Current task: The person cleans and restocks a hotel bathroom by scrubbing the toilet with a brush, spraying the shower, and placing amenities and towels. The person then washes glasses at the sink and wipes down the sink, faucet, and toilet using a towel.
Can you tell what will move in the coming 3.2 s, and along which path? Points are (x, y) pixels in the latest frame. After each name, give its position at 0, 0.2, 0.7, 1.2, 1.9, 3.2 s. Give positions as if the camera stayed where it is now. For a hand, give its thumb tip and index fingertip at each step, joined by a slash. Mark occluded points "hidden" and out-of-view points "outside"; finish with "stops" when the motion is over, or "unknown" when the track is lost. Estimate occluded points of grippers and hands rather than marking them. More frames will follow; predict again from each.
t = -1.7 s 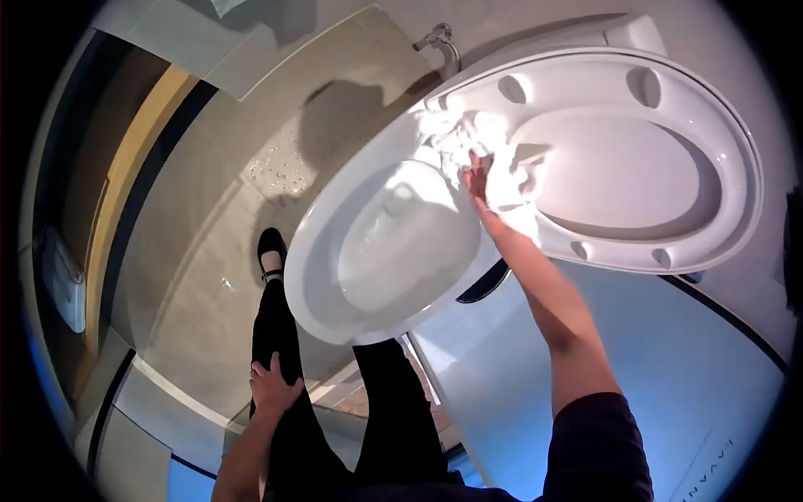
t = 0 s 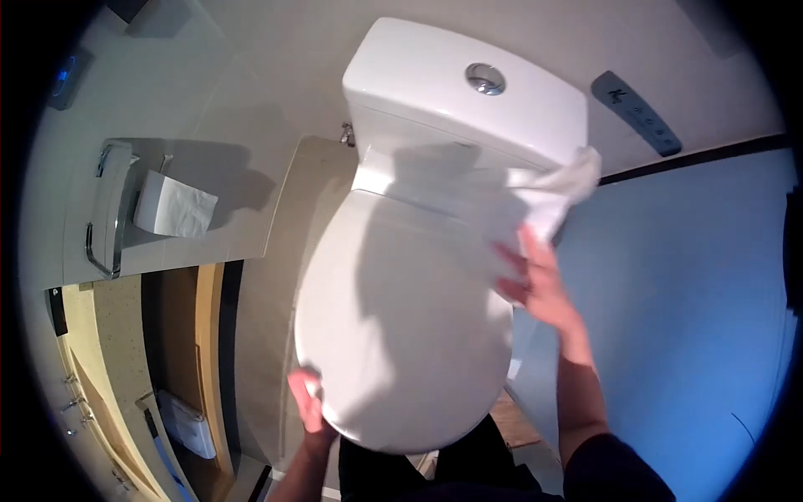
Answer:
white towel: (545, 201) (395, 200) (486, 213) (455, 272) (443, 297) (365, 296)
white toilet lid: (404, 320) (400, 317) (399, 313) (486, 153) (443, 165) (443, 165)
left hand: (319, 392)/(321, 371) (335, 404)/(329, 387) (345, 413)/(322, 382) (353, 124)/(371, 85) (321, 440)/(327, 438) (338, 432)/(340, 425)
right hand: (503, 284)/(502, 249) (368, 229)/(361, 207) (473, 223)/(469, 216) (481, 255)/(482, 255) (455, 324)/(443, 320) (366, 275)/(370, 279)

